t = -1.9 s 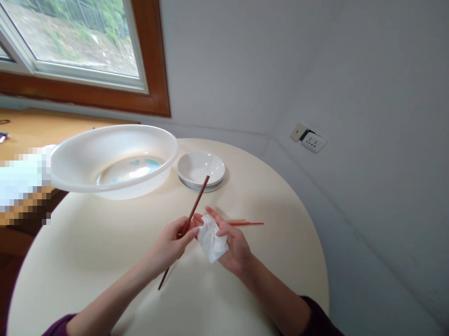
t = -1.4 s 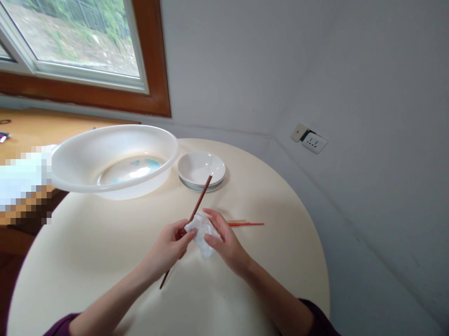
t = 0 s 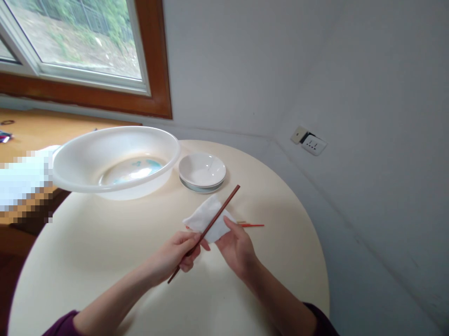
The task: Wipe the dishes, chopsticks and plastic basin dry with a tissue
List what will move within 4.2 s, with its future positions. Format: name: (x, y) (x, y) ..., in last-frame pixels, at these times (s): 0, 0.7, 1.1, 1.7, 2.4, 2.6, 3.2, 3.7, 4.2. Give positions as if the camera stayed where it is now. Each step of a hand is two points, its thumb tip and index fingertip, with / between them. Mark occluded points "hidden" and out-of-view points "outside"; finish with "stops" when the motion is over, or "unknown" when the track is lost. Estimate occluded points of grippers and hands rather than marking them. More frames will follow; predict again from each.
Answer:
dark brown chopstick: (205, 232) (205, 229) (207, 231) (220, 226) (221, 226) (222, 228) (205, 225) (178, 222) (179, 221)
white tissue: (208, 219) (206, 219) (204, 226) (221, 220) (251, 200) (255, 204) (268, 200) (216, 246) (229, 236)
left hand: (204, 232)/(205, 249) (201, 236)/(199, 245) (204, 240)/(198, 247) (206, 238)/(196, 249) (206, 238)/(195, 250) (207, 239)/(197, 252) (199, 234)/(190, 248) (198, 231)/(193, 240) (184, 218)/(183, 224)
right hand: (225, 217)/(218, 214) (207, 234)/(203, 232) (200, 241)/(203, 232) (213, 231)/(217, 228) (247, 205)/(249, 204) (251, 206)/(252, 210) (267, 199)/(267, 199) (217, 245)/(217, 245) (219, 230)/(214, 234)

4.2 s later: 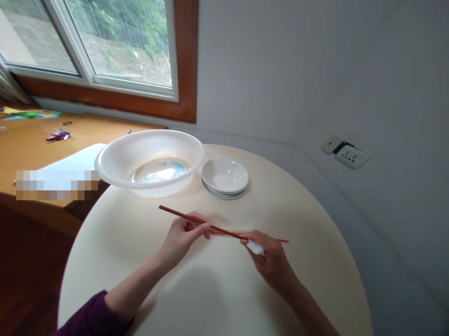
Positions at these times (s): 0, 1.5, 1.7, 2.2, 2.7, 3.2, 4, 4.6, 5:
dark brown chopstick: (205, 225) (230, 214) (231, 218) (231, 220) (231, 221) (230, 223) (231, 221) (235, 217) (241, 215)
white tissue: (255, 248) (284, 236) (283, 237) (281, 237) (282, 237) (280, 236) (282, 236) (283, 227) (293, 224)
left hand: (211, 223)/(209, 229) (184, 205)/(191, 206) (184, 211)/(190, 211) (184, 217)/(190, 213) (185, 222)/(191, 215) (186, 221)/(188, 220) (188, 217)/(188, 219) (203, 214)/(200, 215) (207, 217)/(204, 221)
right hand: (245, 241)/(238, 243) (273, 219)/(271, 226) (273, 219)/(272, 230) (272, 219)/(271, 232) (272, 218)/(272, 232) (272, 218)/(271, 231) (273, 218)/(271, 229) (274, 217)/(271, 218) (289, 218)/(283, 211)

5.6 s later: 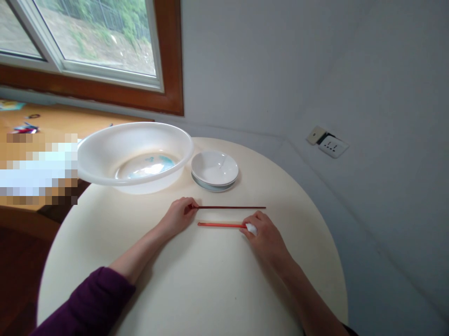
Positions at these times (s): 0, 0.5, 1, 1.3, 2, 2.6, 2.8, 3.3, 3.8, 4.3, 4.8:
orange-red chopstick: (235, 226) (236, 226) (235, 230) (233, 235) (241, 219) (255, 219) (252, 216) (233, 197) (234, 199) (244, 210) (247, 216)
white tissue: (251, 229) (247, 229) (246, 231) (242, 237) (250, 236) (227, 246) (225, 246) (228, 239) (244, 228) (231, 228) (225, 238)
left hand: (195, 208)/(198, 211) (194, 206)/(197, 207) (198, 224)/(204, 226) (208, 232)/(209, 236) (204, 229)/(209, 233) (222, 250)/(230, 238) (219, 247)/(223, 244) (219, 230)/(209, 239) (216, 225)/(215, 236) (222, 231)/(219, 248) (222, 235)/(223, 253)
right hand: (243, 228)/(242, 226) (241, 229)/(239, 227) (242, 230)/(238, 231) (245, 238)/(236, 236) (247, 230)/(239, 229) (220, 249)/(213, 238) (220, 249)/(214, 237) (225, 237)/(231, 218) (249, 215)/(255, 218) (236, 229)/(234, 218) (225, 236)/(221, 238)

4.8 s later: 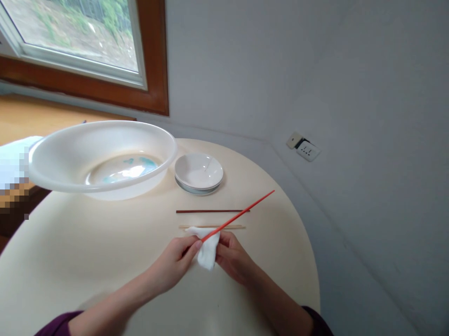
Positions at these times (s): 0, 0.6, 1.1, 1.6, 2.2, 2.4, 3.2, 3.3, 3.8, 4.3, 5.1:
orange-red chopstick: (230, 221) (229, 227) (219, 223) (200, 216) (154, 209) (160, 211) (214, 234) (214, 234) (215, 233) (214, 231) (185, 233)
white tissue: (206, 245) (208, 239) (254, 209) (249, 210) (208, 239) (206, 242) (213, 233) (224, 226) (245, 213) (253, 211) (210, 264)
left hand: (204, 242)/(205, 261) (202, 243)/(206, 256) (197, 235)/(195, 246) (180, 218)/(175, 219) (179, 217)/(183, 222) (176, 218)/(177, 230) (200, 247)/(195, 260) (200, 245)/(193, 258) (199, 245)/(191, 258) (201, 245)/(200, 257) (198, 242)/(198, 248)
right hand: (206, 244)/(203, 245) (208, 238)/(204, 241) (254, 208)/(253, 213) (250, 210)/(248, 213) (202, 239)/(206, 246) (204, 238)/(209, 246) (214, 230)/(215, 242) (225, 222)/(224, 232) (245, 212)/(242, 215) (255, 209)/(251, 215) (207, 254)/(202, 260)

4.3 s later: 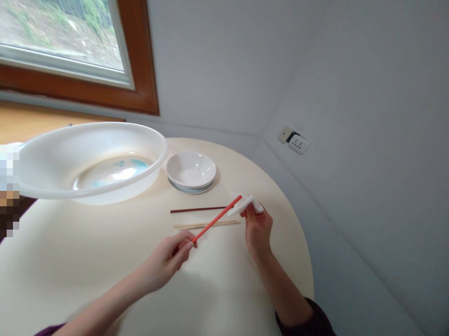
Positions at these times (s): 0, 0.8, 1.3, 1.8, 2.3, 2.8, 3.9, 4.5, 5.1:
orange-red chopstick: (207, 228) (177, 232) (204, 215) stops
pale wooden chopstick: (201, 224) (201, 224) (201, 224) (201, 224) (201, 224) (206, 226) (209, 218) (220, 238) (211, 223)
white tissue: (245, 205) (204, 260) (232, 223) (237, 219) (251, 214) (243, 215) (221, 238) (203, 237) (245, 205)
left hand: (194, 242)/(195, 254) (191, 240)/(192, 245) (175, 216)/(175, 215) (174, 217)/(177, 218) (175, 215)/(179, 214) (176, 230)/(181, 231) (176, 225)/(184, 229) (189, 248)/(191, 254) (180, 229)/(176, 239)
right hand: (246, 203)/(244, 210) (200, 251)/(196, 257) (230, 219)/(227, 218) (238, 213)/(236, 209) (256, 208)/(250, 203) (248, 208)/(243, 208) (222, 228)/(225, 237) (195, 243)/(195, 247) (241, 205)/(242, 205)

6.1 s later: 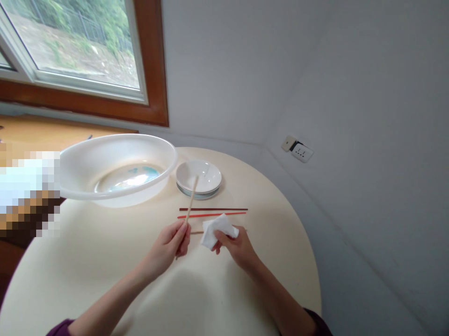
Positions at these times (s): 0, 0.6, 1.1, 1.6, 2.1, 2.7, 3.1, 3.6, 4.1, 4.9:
pale wooden chopstick: (187, 221) (211, 242) (209, 238) (186, 233) (207, 228) (213, 214) (213, 211) stops
pale wooden chopstick: (200, 232) (200, 232) (200, 232) (200, 232) (200, 232) (200, 232) (200, 232) (218, 228) (222, 215) (223, 218)
white tissue: (218, 230) (238, 219) (237, 218) (236, 220) (224, 239) (241, 216) (248, 210) (249, 212) (217, 228) (250, 207)
left hand: (191, 223)/(186, 242) (208, 245)/(195, 262) (206, 245)/(194, 262) (189, 229)/(190, 240) (187, 222)/(187, 224) (189, 218)/(191, 222) (189, 219)/(193, 218) (191, 228)/(194, 232) (196, 229)/(202, 229) (197, 228)/(194, 237)
right hand: (212, 232)/(212, 242) (231, 221)/(229, 228) (233, 216)/(234, 231) (231, 221)/(225, 222) (217, 241)/(225, 248) (239, 214)/(241, 212) (246, 209)/(248, 209) (246, 215)/(245, 219) (216, 233)/(215, 240) (245, 208)/(247, 210)

